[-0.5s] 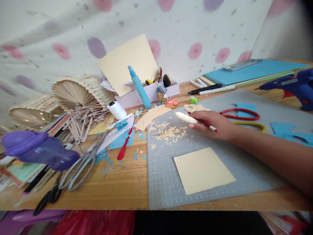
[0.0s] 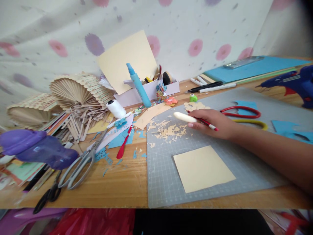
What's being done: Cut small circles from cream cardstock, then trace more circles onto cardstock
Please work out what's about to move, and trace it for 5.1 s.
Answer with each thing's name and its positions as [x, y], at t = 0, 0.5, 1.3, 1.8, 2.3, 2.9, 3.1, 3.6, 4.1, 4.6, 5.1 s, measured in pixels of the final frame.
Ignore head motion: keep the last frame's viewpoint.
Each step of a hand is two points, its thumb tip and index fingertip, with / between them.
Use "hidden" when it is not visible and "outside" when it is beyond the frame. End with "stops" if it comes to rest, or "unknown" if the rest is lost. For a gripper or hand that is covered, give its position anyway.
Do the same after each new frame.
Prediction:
cream cylindrical tube: [185, 117] [184, 119] [175, 137] [179, 152] [186, 151] [183, 149] stops
red pencil with eraser: [206, 123] [207, 125] [214, 121] [206, 125] [207, 142] [206, 147] [206, 149] [205, 147] [204, 144] [202, 140] [194, 134]
right hand: [188, 125]/[192, 126] [188, 127]/[189, 128] [196, 118]/[181, 114] [186, 134]/[193, 136] [187, 161]/[193, 156] [192, 165]/[191, 164] [193, 165]/[192, 165] [192, 162]/[190, 162] [190, 159]/[192, 158] [187, 155]/[189, 154] [182, 152]/[184, 153]

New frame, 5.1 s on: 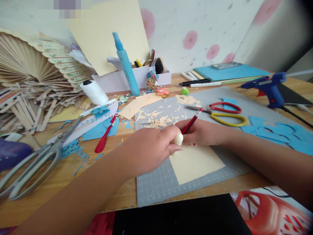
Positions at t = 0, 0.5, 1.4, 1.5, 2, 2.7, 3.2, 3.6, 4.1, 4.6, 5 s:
cream cylindrical tube: [178, 140] [179, 139] [183, 140] [182, 139] [183, 139] [186, 138] [185, 138] [185, 138] [186, 138] [187, 136] [187, 135]
red pencil with eraser: [190, 124] [175, 118] [173, 116] [186, 103] [205, 205] [200, 201] [215, 198] [222, 173] [209, 121] stops
left hand: [174, 145]/[172, 144] [179, 145]/[172, 143] [181, 147]/[175, 144] [181, 146]/[174, 143] [181, 146]/[180, 142] [180, 147]/[180, 141] [178, 146]/[178, 142] [180, 147]/[179, 142] [185, 148]/[182, 140] [186, 144]/[182, 139] [185, 143]/[183, 139]
right hand: [176, 143]/[178, 144] [171, 142]/[179, 142] [170, 135]/[173, 135] [175, 118]/[180, 119] [186, 175]/[187, 185] [186, 169]/[181, 181] [193, 171]/[192, 183] [196, 159]/[193, 169] [192, 128]/[198, 133] [192, 131]/[198, 130] [191, 133]/[197, 133]

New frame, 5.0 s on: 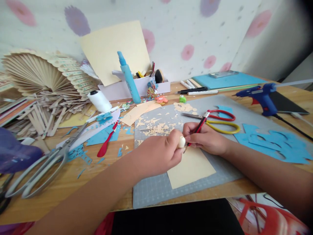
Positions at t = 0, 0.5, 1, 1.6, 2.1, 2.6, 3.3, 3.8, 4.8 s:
red pencil with eraser: [198, 129] [196, 136] [193, 131] [176, 124] [167, 127] [174, 118] [213, 194] [210, 193] [217, 192]
right hand: [184, 140]/[189, 140] [182, 150]/[186, 149] [177, 145]/[182, 144] [177, 146]/[179, 144] [173, 143]/[179, 142] [169, 134]/[173, 130] [184, 166]/[185, 173] [185, 165]/[189, 176] [190, 163]/[197, 176]

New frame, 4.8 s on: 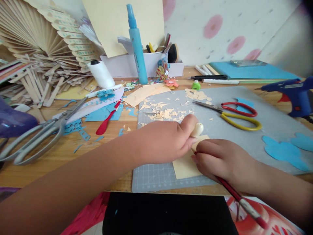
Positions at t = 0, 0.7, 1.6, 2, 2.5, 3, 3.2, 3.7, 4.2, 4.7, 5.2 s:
cream cylindrical tube: [197, 130] [196, 129] [203, 126] [203, 128] [202, 129] [202, 129] [203, 129] [204, 128] [204, 129] [207, 129] [208, 128]
red pencil with eraser: [230, 189] [228, 97] [224, 101] [225, 103] [233, 132] [228, 130] [224, 125] [199, 106] [187, 108] [239, 193] [226, 185]
left hand: [194, 139]/[189, 133] [193, 140]/[188, 134] [205, 133]/[198, 129] [204, 135]/[199, 132] [202, 137]/[198, 131] [202, 136]/[198, 130] [203, 136]/[198, 131] [201, 137]/[197, 133] [200, 137]/[195, 132] [203, 136]/[198, 130] [204, 137]/[199, 132]
right hand: [200, 154]/[204, 169] [203, 100]/[213, 102] [201, 99]/[205, 106] [202, 105]/[206, 110] [210, 142]/[214, 141] [206, 138]/[211, 138] [204, 135]/[207, 134] [194, 130]/[198, 129] [179, 119]/[187, 120] [210, 162]/[205, 170] [204, 154]/[199, 163]

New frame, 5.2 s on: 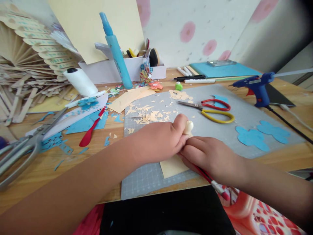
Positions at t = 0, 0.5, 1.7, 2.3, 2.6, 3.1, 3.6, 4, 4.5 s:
cream cylindrical tube: [188, 127] [189, 127] [189, 123] [200, 125] [195, 126] stops
red pencil with eraser: [206, 177] [217, 178] [212, 106] [220, 104] [217, 106] [214, 116] [214, 116] [207, 113] [192, 104]
left hand: [185, 136]/[182, 131] [186, 136]/[182, 129] [191, 131]/[184, 125] [199, 132]/[194, 129] [194, 132]/[190, 128] [195, 133]/[189, 127] [196, 134]/[190, 129] [196, 134]/[190, 131] [197, 134]/[191, 128]
right hand: [187, 151]/[185, 160] [194, 154]/[197, 171] [193, 116]/[199, 117] [199, 115]/[205, 115] [199, 117]/[204, 117] [196, 132]/[204, 129] [195, 133]/[203, 130] [191, 129]/[198, 127] [190, 126]/[192, 124]

